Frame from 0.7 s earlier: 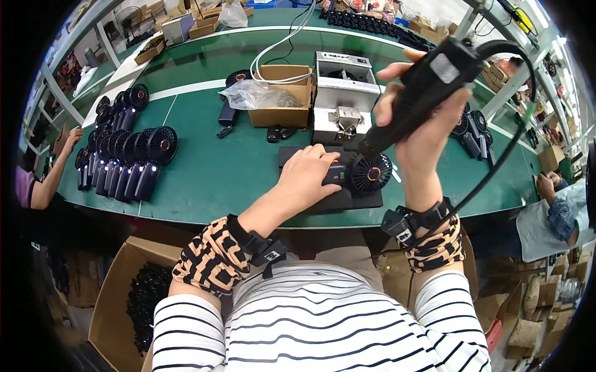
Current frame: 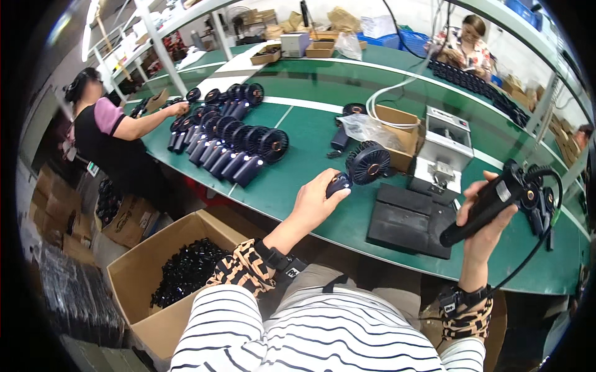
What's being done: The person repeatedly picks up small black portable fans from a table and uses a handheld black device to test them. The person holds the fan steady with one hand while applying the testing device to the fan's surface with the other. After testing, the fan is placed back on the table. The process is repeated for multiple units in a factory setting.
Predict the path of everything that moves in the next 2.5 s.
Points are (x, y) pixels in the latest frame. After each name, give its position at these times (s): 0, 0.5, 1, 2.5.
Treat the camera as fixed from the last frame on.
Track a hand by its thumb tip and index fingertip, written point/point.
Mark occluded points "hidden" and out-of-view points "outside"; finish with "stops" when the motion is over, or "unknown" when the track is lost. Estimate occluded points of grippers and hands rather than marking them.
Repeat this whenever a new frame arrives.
black electric screwdriver: (486, 205) (477, 204) (480, 207) (493, 97)
black portable fan: (358, 170) (271, 162) (291, 150) (542, 204)
bunch of black portable fans: (256, 154) (256, 154) (273, 135) (552, 196)
left hand: (346, 189)/(338, 176) (268, 181)/(249, 156) (280, 169)/(264, 142) (413, 238)/(429, 225)
right hand: (519, 211)/(485, 172) (506, 207)/(477, 174) (511, 208)/(483, 174) (521, 175)/(525, 161)

